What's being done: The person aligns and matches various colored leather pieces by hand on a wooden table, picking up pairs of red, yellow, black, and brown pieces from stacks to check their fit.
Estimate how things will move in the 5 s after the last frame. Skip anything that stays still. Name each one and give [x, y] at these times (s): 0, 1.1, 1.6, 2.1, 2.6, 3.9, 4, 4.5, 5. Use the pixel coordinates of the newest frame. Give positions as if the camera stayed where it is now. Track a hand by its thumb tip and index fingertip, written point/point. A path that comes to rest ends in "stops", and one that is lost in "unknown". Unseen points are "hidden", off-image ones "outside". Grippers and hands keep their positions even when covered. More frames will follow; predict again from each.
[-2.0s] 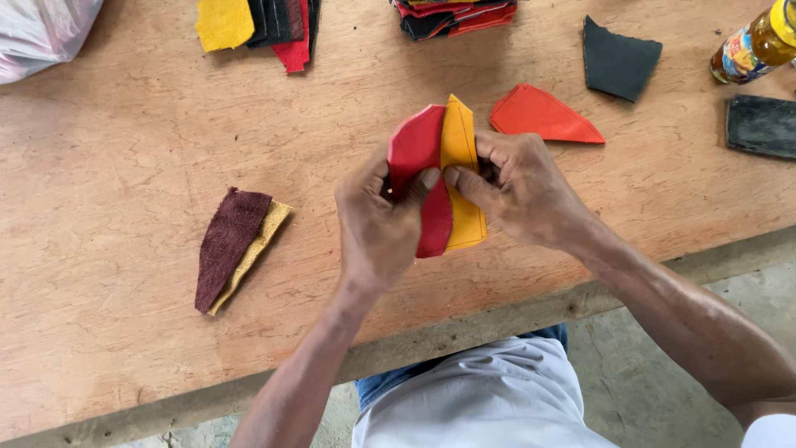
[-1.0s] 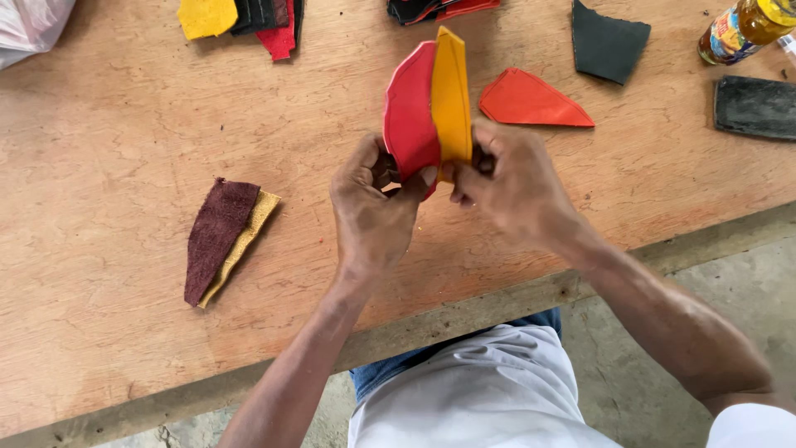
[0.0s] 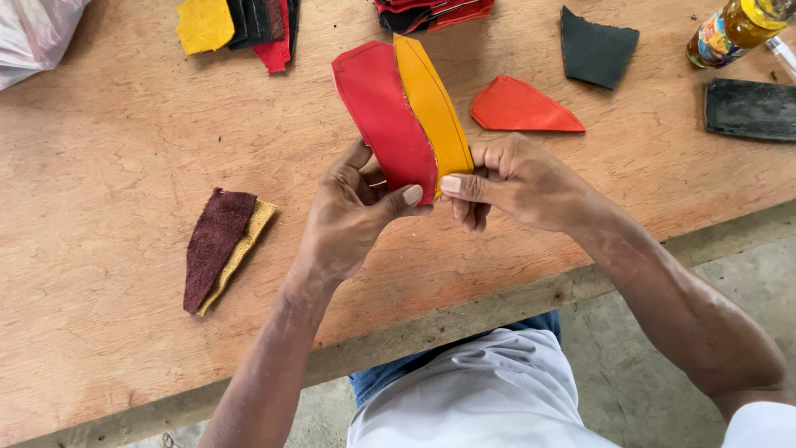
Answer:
red and yellow leather panel: [404, 121] [419, 161] [421, 168] [419, 178] [422, 183] [411, 195] [408, 195] [407, 182] [415, 196]
left hand: [417, 193]/[405, 134] [424, 205]/[410, 166] [413, 169]/[407, 146] [409, 167]/[398, 132] [411, 168]/[398, 133] [397, 160]/[391, 140] [393, 156]/[390, 139] [392, 149]/[391, 130] [383, 138]/[378, 137]
right hand: [454, 185]/[452, 196] [447, 176]/[441, 170] [428, 168]/[435, 175] [430, 165]/[423, 156] [421, 160]/[415, 161] [416, 146]/[421, 149] [417, 144]/[420, 149] [408, 169]/[404, 144] [397, 188]/[389, 170]

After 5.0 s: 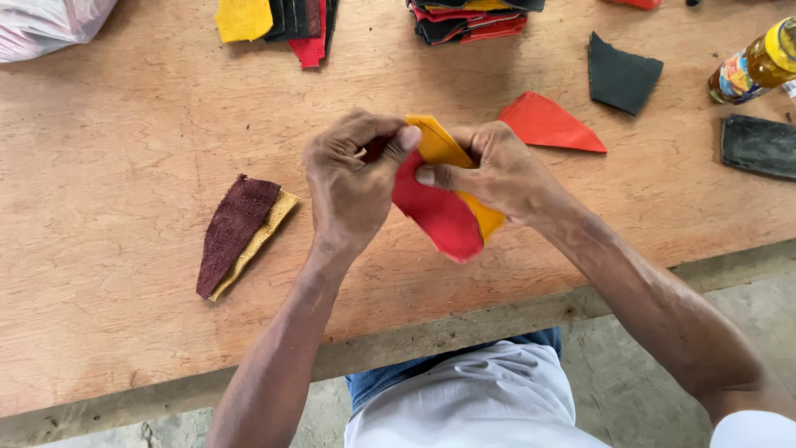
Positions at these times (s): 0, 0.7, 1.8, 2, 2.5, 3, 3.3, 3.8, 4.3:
red and yellow leather panel: [438, 189] [400, 147] [397, 151] [406, 149] [400, 161] [450, 185] [451, 177] [432, 184] [433, 175]
left hand: [411, 129]/[407, 127] [397, 151]/[396, 129] [413, 160]/[404, 137] [417, 163]/[406, 134] [415, 163]/[401, 136] [274, 101]/[276, 90] [399, 173]/[387, 129] [423, 179]/[414, 141] [409, 155]/[399, 149]
right hand: [421, 180]/[412, 162] [445, 160]/[435, 157] [428, 162]/[434, 161] [434, 156]/[432, 150] [428, 209]/[427, 178] [478, 215]/[478, 186] [485, 207]/[478, 188] [483, 187]/[463, 194] [464, 207]/[469, 185]

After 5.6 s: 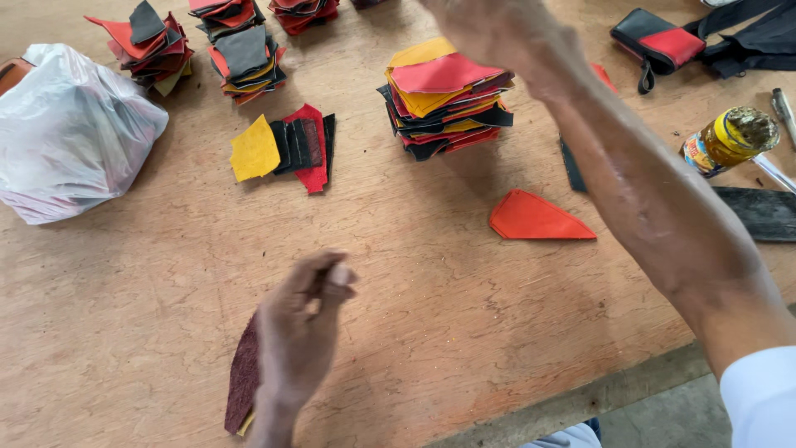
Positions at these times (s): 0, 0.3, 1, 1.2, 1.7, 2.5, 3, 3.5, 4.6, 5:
maroon leather piece: [244, 373] [244, 373] [322, 363] [323, 369] [304, 337] [350, 346] [359, 340] [364, 332] [358, 325] [359, 327]
tan leather piece: [246, 424] [246, 424] [340, 333] [351, 343] [330, 304] [410, 315] [402, 302] [398, 307] stops
left hand: [343, 277]/[345, 258] [190, 347]/[177, 331] [316, 335]/[313, 330] [333, 342]/[335, 332] [323, 322]/[316, 306] [347, 318]/[340, 287] [363, 289]/[368, 277] [372, 293]/[376, 283] stops
right hand: [429, 9]/[442, 1] [394, 83]/[399, 58] [348, 246]/[335, 208] [355, 347]/[344, 309] [361, 291]/[356, 283] [409, 308]/[406, 264] [402, 280]/[400, 250] [397, 279]/[395, 268] [390, 275]/[390, 271] [390, 277]/[390, 274]

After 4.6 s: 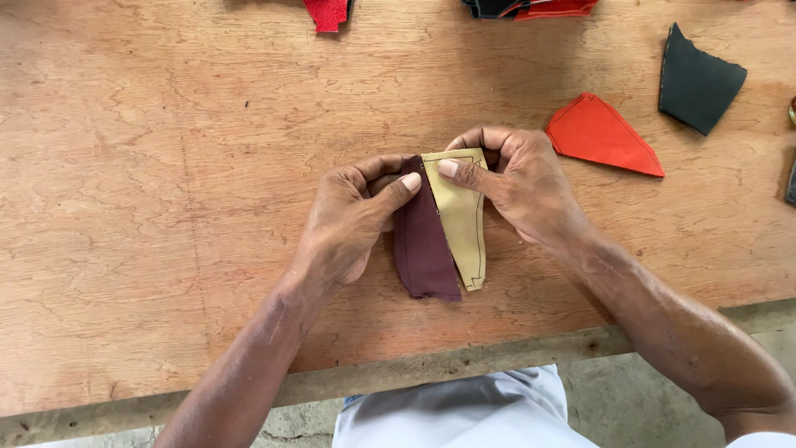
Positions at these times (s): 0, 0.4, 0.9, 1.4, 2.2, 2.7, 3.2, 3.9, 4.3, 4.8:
maroon leather piece: [423, 234] [423, 236] [423, 240] [415, 237] [418, 232] [409, 223] [414, 222] [408, 225] [411, 241] [430, 261]
left hand: [414, 180]/[420, 167] [415, 181]/[420, 170] [416, 184]/[419, 172] [411, 176]/[414, 167] [417, 188]/[417, 160] [413, 196]/[404, 145] [421, 199]/[411, 149] [416, 179]/[413, 151] [390, 157]/[401, 178] [411, 209]/[407, 163]
right hand: [444, 168]/[440, 161] [443, 170]/[440, 166] [440, 175]/[439, 168] [444, 187]/[442, 159] [443, 185]/[441, 157] [441, 193]/[445, 150] [441, 192]/[444, 148] [443, 170]/[442, 176] [432, 187]/[437, 190] [440, 175]/[438, 159]

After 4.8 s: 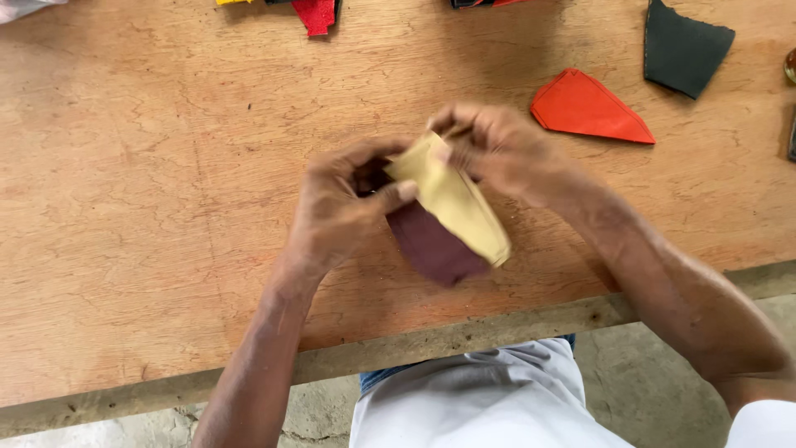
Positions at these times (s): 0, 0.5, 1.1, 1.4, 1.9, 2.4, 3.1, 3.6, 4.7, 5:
maroon leather piece: [429, 243] [489, 174] [464, 121] [456, 113] [459, 116] [454, 114] [457, 122] [456, 129] [459, 140] [457, 141]
tan leather piece: [454, 202] [437, 182] [421, 134] [413, 132] [414, 134] [412, 130] [412, 139] [412, 146] [414, 154] [414, 155]
left hand: [408, 193]/[403, 149] [444, 229]/[434, 168] [443, 155]/[429, 96] [432, 135]/[422, 98] [423, 133]/[417, 104] [422, 131]/[417, 100] [429, 142]/[419, 101] [427, 130]/[422, 104] [423, 125]/[423, 98] [419, 120]/[418, 95]
right hand: [433, 158]/[433, 145] [484, 188]/[501, 96] [461, 127]/[464, 59] [449, 127]/[461, 61] [447, 122]/[466, 58] [449, 133]/[469, 57] [448, 131]/[445, 87] [447, 127]/[446, 86] [450, 112]/[445, 108] [450, 111]/[445, 95]

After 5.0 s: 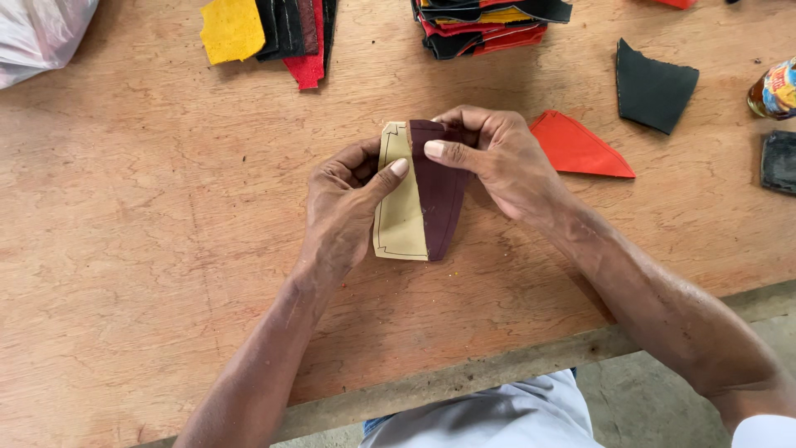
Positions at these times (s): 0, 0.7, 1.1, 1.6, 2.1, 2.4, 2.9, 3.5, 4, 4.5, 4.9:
maroon leather piece: [439, 183] [439, 185] [441, 192] [435, 203] [435, 208] [434, 209] [436, 212] [438, 213] [444, 212] [456, 214] [453, 221]
tan leather piece: [399, 198] [397, 200] [397, 206] [394, 216] [392, 220] [391, 221] [394, 224] [398, 227] [407, 227] [425, 227] [420, 235]
left hand: [401, 165]/[400, 141] [400, 165]/[394, 138] [406, 172]/[400, 143] [398, 154]/[397, 143] [394, 155]/[395, 144] [395, 157]/[398, 146] [402, 169]/[395, 144] [403, 165]/[404, 156] [403, 161]/[408, 158] [415, 172]/[416, 153] [413, 171]/[413, 165]
right hand: [431, 156]/[425, 141] [428, 162]/[422, 137] [428, 165]/[425, 139] [423, 167]/[418, 146] [418, 172]/[419, 154] [417, 173]/[418, 154] [421, 167]/[415, 152] [418, 162]/[414, 155] [427, 160]/[419, 155] [426, 154]/[426, 154] [423, 172]/[422, 162]

